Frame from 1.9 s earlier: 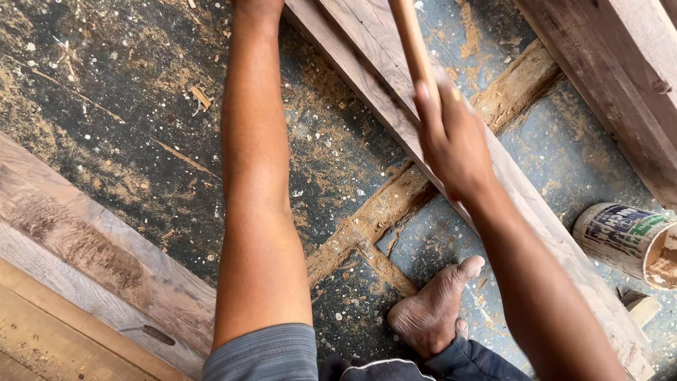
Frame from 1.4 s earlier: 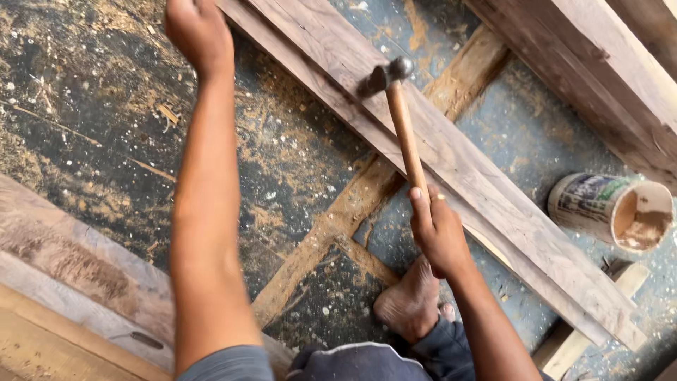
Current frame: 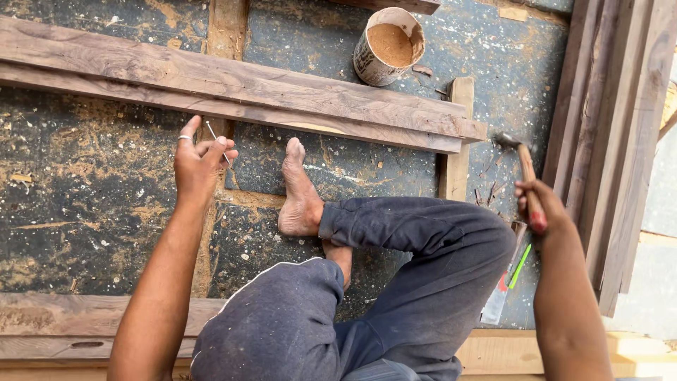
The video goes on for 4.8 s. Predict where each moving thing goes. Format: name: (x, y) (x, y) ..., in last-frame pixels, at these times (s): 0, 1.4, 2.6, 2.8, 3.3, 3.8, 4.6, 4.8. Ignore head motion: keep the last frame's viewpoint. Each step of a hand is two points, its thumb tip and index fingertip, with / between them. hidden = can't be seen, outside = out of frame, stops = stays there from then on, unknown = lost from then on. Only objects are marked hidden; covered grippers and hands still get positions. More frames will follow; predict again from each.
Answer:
grooved wooden beam with tenon: (212, 87) (294, 80) (131, 174) (102, 181) (118, 204) stops
white plastic tub of sawdust: (388, 48) (388, 48) (388, 48) (388, 48) (388, 48) (388, 48) (441, 36) (536, 50)
thin metal nail: (217, 143) (233, 139) hidden hidden (292, 164) (367, 233) (351, 222) (348, 220)
left hand: (222, 139)/(201, 121) (223, 127)/(239, 132) (68, 156)/(65, 178) (64, 178)/(66, 190) (296, 174)/(301, 165) (372, 222)/(382, 216) (366, 240)/(374, 234) (344, 238)/(351, 232)
right hand: (520, 185)/(521, 187) (494, 104)/(477, 112) (262, 216)/(261, 175) (263, 217)/(251, 185) (450, 161)/(452, 136) (472, 190)/(475, 174) (437, 68)/(446, 61) (517, 81)/(525, 82)

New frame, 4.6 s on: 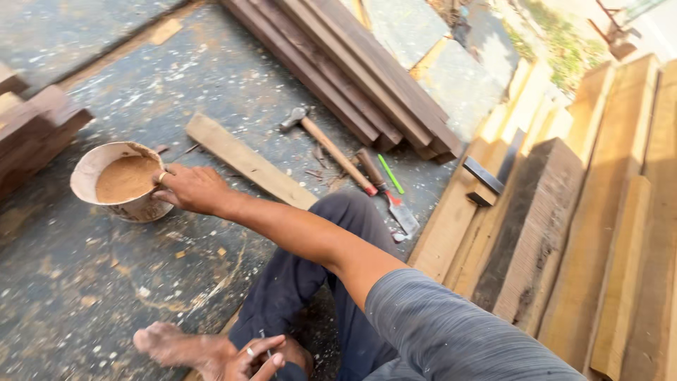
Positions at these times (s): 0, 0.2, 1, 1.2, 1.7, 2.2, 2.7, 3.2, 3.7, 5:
dark wooden beam with pale edge: (32, 143) (32, 143) (32, 143) (32, 143) (32, 143) outside outside outside outside (5, 329)
white plastic tub of sawdust: (124, 182) (199, 116) (295, 82) (296, 99) stops
thin metal nail: (258, 352) (256, 348) (281, 354) (268, 348) (271, 358) (269, 346) (275, 343) (270, 339) (272, 322) hidden
left hand: (280, 356)/(281, 340) (269, 364)/(269, 350) (288, 361)/(291, 346) (277, 362)/(282, 348) (269, 372)/(282, 362) (263, 349)/(277, 339) (269, 346)/(282, 337) (265, 340)/(276, 331) (268, 329)/(279, 322) outside
right hand: (159, 198)/(160, 181) (224, 138)/(232, 126) (286, 93)/(298, 84) (210, 118)/(214, 109) (117, 73)/(124, 76) (142, 117)/(145, 113) outside (105, 280)/(73, 240) (127, 237)/(80, 197) (177, 228)/(145, 216)

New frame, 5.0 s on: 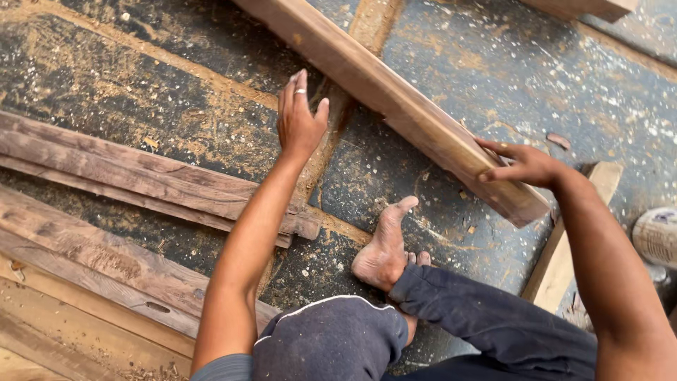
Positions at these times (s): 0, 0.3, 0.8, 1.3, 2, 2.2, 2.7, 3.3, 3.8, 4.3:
dark wooden beam with pale edge: (376, 90) (387, 73) (405, 88) (426, 160) (432, 193) stops
white plastic tub of sawdust: (658, 236) (658, 236) (658, 236) (658, 236) (658, 236) (658, 236) hidden hidden hidden outside
thin metal nail: hidden hidden hidden hidden (402, 182) (414, 285) (450, 284) (485, 284) (492, 298) (492, 298)
left hand: (326, 102)/(301, 71) (307, 39)/outside unknown
right hand: (489, 181)/(483, 141) (506, 158)/(514, 144) (477, 185)/(504, 141) (584, 290)/(606, 243) outside outside outside outside outside outside

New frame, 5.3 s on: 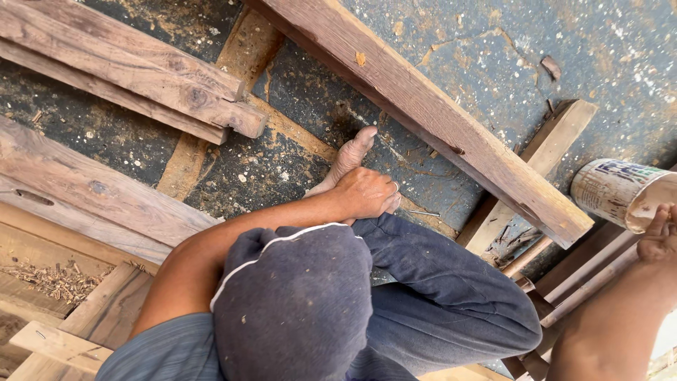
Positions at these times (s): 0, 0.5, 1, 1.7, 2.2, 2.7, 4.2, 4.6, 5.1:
white plastic tub of sawdust: (626, 196) (633, 185) outside (558, 33) (570, 29) stops
left hand: (397, 197)/(385, 194) (393, 194)/(383, 189) (400, 196)/(388, 191) (402, 204)/(391, 198) (408, 204)/(398, 199) (414, 202)/(403, 193) (233, 46)/(227, 51) stops
right hand: outside (664, 182)/(660, 187) outside (561, 56)/(552, 46) (563, 38)/(562, 37) (601, 19)/(614, 8) outside outside (282, 18)/outside

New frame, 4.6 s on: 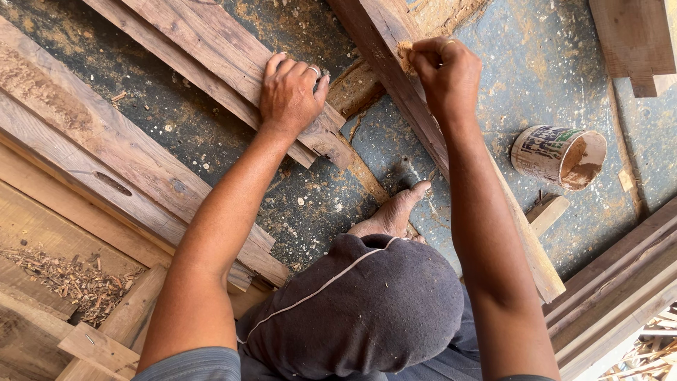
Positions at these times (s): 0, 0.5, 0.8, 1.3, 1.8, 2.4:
right hand: (415, 51)/(416, 50) (393, 76)/(420, 41) (379, 77)/(405, 38) (377, 74)/(405, 35) (378, 73)/(410, 31) (391, 79)/(428, 43)

